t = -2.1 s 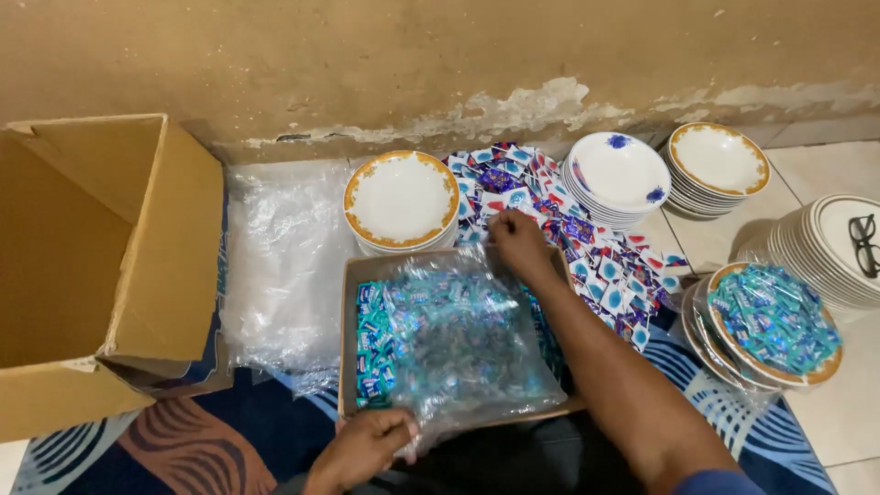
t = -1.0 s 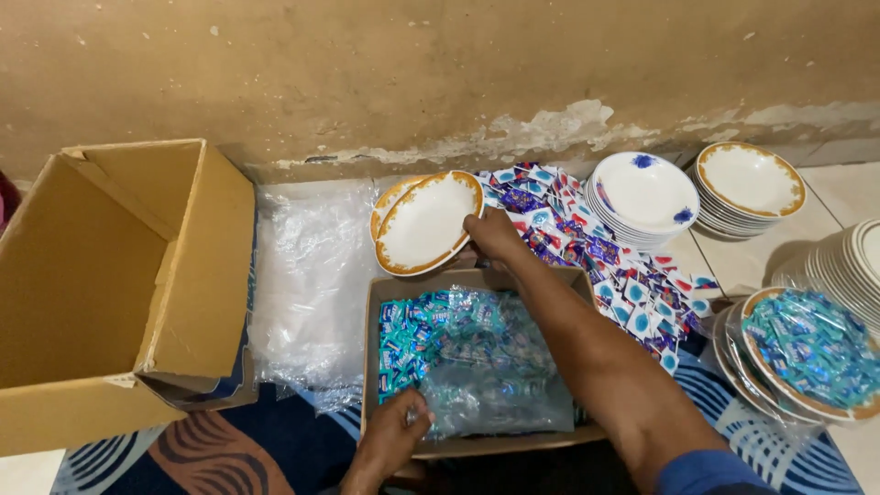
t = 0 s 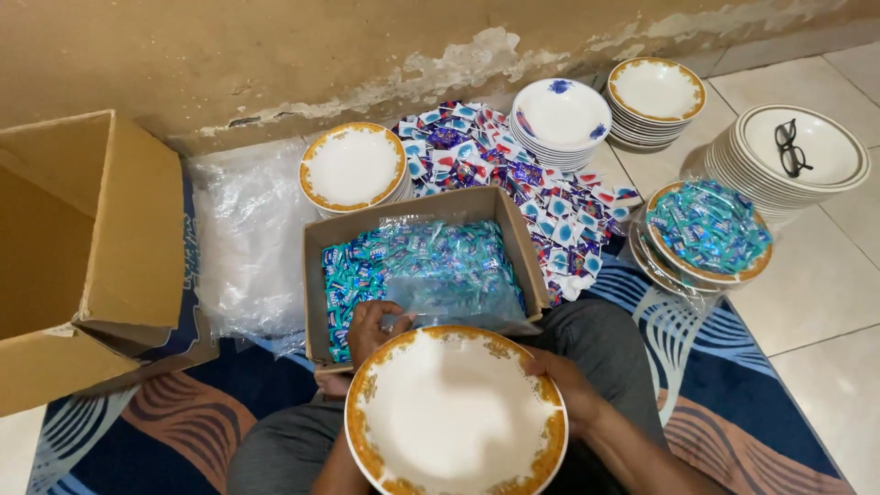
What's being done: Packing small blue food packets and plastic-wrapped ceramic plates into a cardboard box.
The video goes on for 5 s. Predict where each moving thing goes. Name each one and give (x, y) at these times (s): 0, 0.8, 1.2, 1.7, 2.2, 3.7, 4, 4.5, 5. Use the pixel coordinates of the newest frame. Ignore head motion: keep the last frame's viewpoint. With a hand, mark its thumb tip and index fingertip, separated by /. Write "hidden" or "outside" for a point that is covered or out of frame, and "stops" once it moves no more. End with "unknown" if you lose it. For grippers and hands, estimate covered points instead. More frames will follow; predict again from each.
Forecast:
white ceramic plate with gold rim: (455, 412) (463, 378) (438, 352) (420, 346) (415, 338) (419, 328) (424, 329) (422, 328) (411, 305)
clear plastic bag: (454, 282) (427, 280) (419, 271) (405, 261) (405, 261) (394, 259) (392, 258) (392, 259) (407, 265)
left hand: (411, 314)/(402, 315) (383, 344)/(391, 335) (379, 356)/(381, 343) (352, 346)/(346, 335) (349, 344)/(345, 336) (357, 336)/(348, 325) (349, 342)/(354, 349) (363, 376)/(366, 381) (382, 347)/(368, 326)
right hand: (524, 367)/(489, 349) (528, 365)/(509, 338) (497, 360)/(492, 331) (483, 296)/(478, 295) (473, 313)/(472, 285) (475, 328)/(464, 330) (478, 337)/(474, 313) (476, 339)/(473, 313) (474, 301)/(468, 292)

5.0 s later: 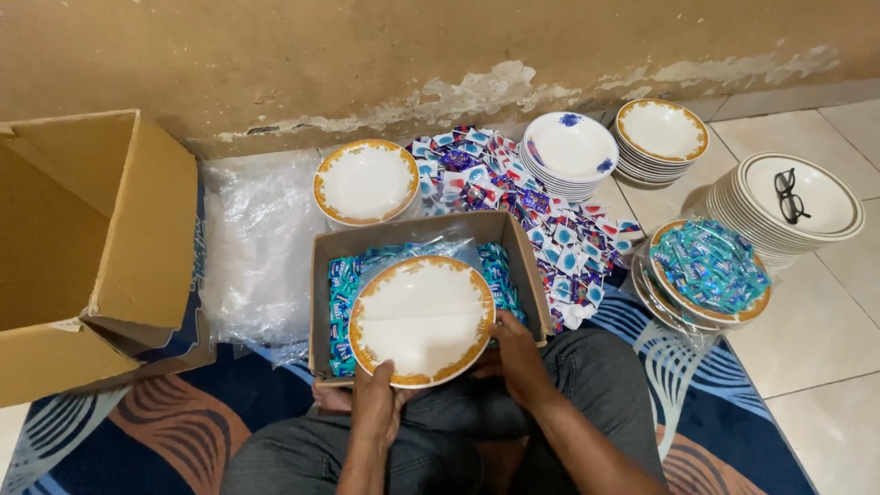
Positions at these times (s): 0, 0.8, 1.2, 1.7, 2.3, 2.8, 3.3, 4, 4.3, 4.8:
white ceramic plate with gold rim: (422, 322) (406, 332) (387, 320) (430, 317) (439, 312) (419, 275) (430, 330) (433, 323) stops
clear plastic bag: (419, 282) (410, 276) (411, 272) (430, 284) (435, 296) (416, 244) (438, 352) (436, 336) (444, 339) (435, 332)
left hand: (390, 362)/(375, 340) (381, 380)/(350, 362) (391, 365)/(358, 359) (376, 359)/(342, 337) (385, 304)/(390, 318) (327, 216)/(337, 239) (383, 362)/(386, 368) (375, 346)/(378, 343) (412, 355)/(403, 347) (377, 342)/(384, 317)
right hand: (485, 322)/(478, 312) (476, 321)/(486, 338) (451, 350)/(450, 332) (491, 326)/(486, 306) (488, 301)/(487, 309) (496, 178)/(490, 189) (504, 355)/(503, 346) (476, 330)/(471, 327) (497, 295)/(488, 304) (472, 316)/(469, 318)

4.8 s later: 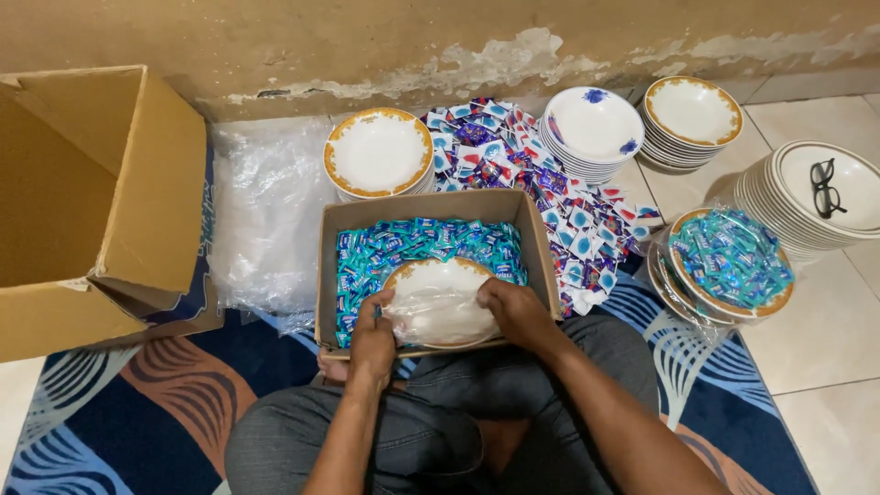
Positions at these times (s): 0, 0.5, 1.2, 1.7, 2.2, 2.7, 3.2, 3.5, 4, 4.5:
white ceramic plate with gold rim: (440, 302) (445, 306) (419, 260) (378, 159) stops
clear plastic bag: (440, 311) (445, 306) (409, 263) (375, 168) (380, 163) stops
handful of small blue packets: hidden hidden hidden hidden hidden hidden hidden (384, 292) (351, 287) hidden
handful of small blue packets: hidden hidden hidden hidden hidden hidden hidden hidden (476, 300) (508, 263)
left hand: (381, 318)/(390, 294) (416, 295)/(415, 296) (380, 279)/(360, 257) (362, 193)/(320, 183) (365, 186)/(330, 177) (354, 196)/(319, 192) (402, 324)/(415, 322) (385, 303)/(378, 306) (347, 289)/(345, 274) (375, 314)/(382, 310)
right hand: (479, 298)/(476, 299) (465, 293)/(475, 266) (448, 221)/(430, 216) (395, 128)/(381, 124) (409, 156)/(405, 128) (409, 222)/(398, 194) (487, 276)/(481, 271) (484, 275)/(475, 270) (477, 300)/(471, 297) (505, 261)/(497, 255)

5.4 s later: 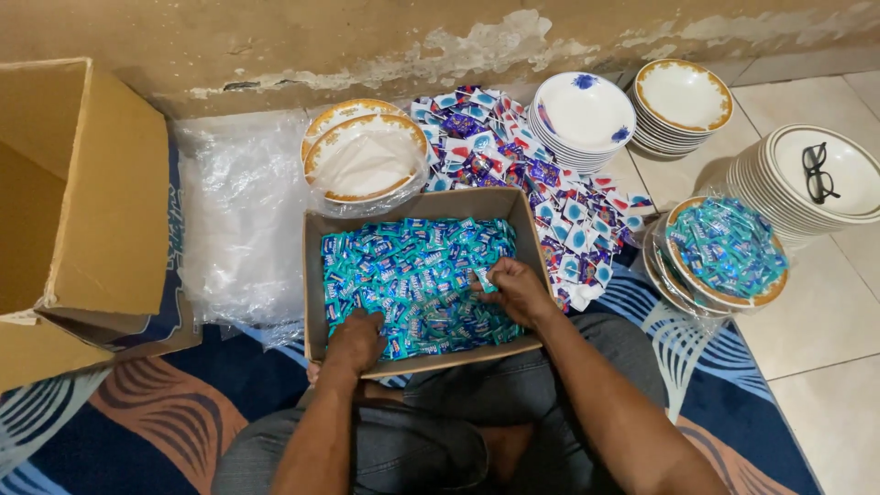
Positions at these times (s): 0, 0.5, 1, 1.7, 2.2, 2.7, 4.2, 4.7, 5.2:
handful of small blue packets: hidden (344, 299) (362, 288) (336, 140) stops
handful of small blue packets: (484, 279) (466, 279) (448, 280) (354, 129) stops
handful of small blue packets: hidden hidden hidden hidden hidden (342, 295) hidden (379, 311) (373, 297)
handful of small blue packets: hidden hidden hidden hidden (487, 274) hidden (470, 280) (475, 283) (446, 285)
left hand: (383, 340)/(379, 334) (344, 296)/(341, 284) (331, 262)/(346, 272) (364, 261)/(363, 267) (366, 320)/(365, 322) (340, 290)/(343, 285) (377, 301)/(376, 298) (388, 294)/(384, 297) (335, 279)/(361, 273)
right hand: (487, 278)/(491, 277) (478, 311)/(481, 309) (449, 263)/(446, 260) (475, 220)/(461, 219) (485, 270)/(482, 269) (478, 306)/(478, 300) (482, 280)/(463, 270) (473, 274)/(467, 278) (469, 251)/(441, 257)

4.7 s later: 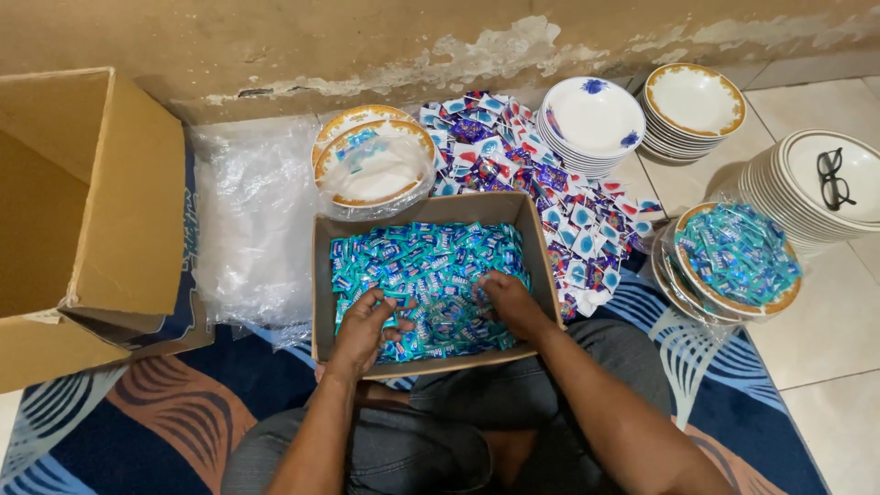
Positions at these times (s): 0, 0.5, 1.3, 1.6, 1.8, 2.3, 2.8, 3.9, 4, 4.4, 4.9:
handful of small blue packets: (386, 315) (380, 302) (349, 143) stops
handful of small blue packets: (481, 289) (453, 290) (369, 164) stops
handful of small blue packets: hidden hidden hidden hidden hidden (362, 294) hidden hidden hidden (359, 308) (348, 313)
left hand: (394, 299)/(391, 302) (343, 284)/(368, 278) (362, 241)/(370, 247) (372, 318)/(380, 307) (362, 311)/(376, 296) (365, 291)/(363, 284) (393, 312)/(379, 312) (374, 320)/(378, 314) (377, 304)/(373, 309) (347, 280)/(351, 286) (327, 288)/(340, 299)
right hand: (480, 279)/(473, 283) (476, 257)/(447, 263) (477, 205)/(455, 209) (494, 267)/(492, 260) (488, 278)/(480, 270) (473, 293)/(476, 303) (489, 287)/(477, 275) (527, 245)/(500, 256) (499, 261)/(496, 264) (465, 306)/(464, 303) (485, 291)/(482, 284)

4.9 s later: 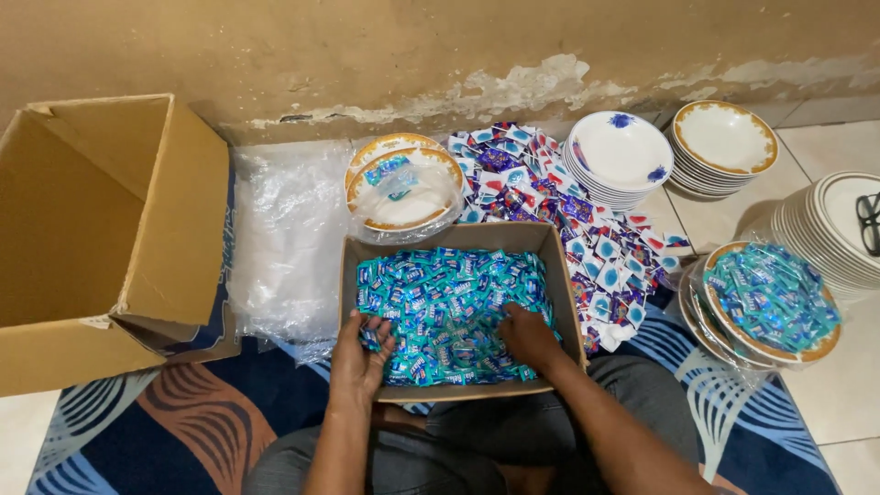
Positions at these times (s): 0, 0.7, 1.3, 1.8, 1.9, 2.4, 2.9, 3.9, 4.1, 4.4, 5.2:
handful of small blue packets: (371, 334) (392, 201) (392, 201) (392, 201) (392, 201) (392, 201) (392, 201) (392, 201) (392, 201) (392, 201) hidden
handful of small blue packets: hidden hidden hidden (345, 322) (359, 325) hidden hidden (384, 324) (393, 340) (400, 284) (391, 199)
handful of small blue packets: hidden hidden hidden hidden hidden (508, 308) (500, 325) (517, 319) (509, 309) (463, 279) (414, 193)
left hand: (353, 309)/(365, 320) (352, 174)/(360, 192) (400, 350)/(405, 347) (354, 306)/(357, 321) (371, 315)/(366, 311) (410, 332)/(400, 334) (414, 334)/(421, 313) (374, 298)/(390, 300) (362, 314)/(388, 324) (360, 263)/(385, 269) (395, 299)/(395, 307)
right hand: (507, 320)/(504, 312) (463, 171)/(440, 198) (511, 303)/(506, 299) (508, 330)/(510, 333) (507, 336)/(505, 338) (512, 323)/(499, 301) (494, 325)/(496, 335) (517, 310)/(518, 303) (511, 293)/(500, 291) (495, 250)/(461, 255) (505, 290)/(502, 284)

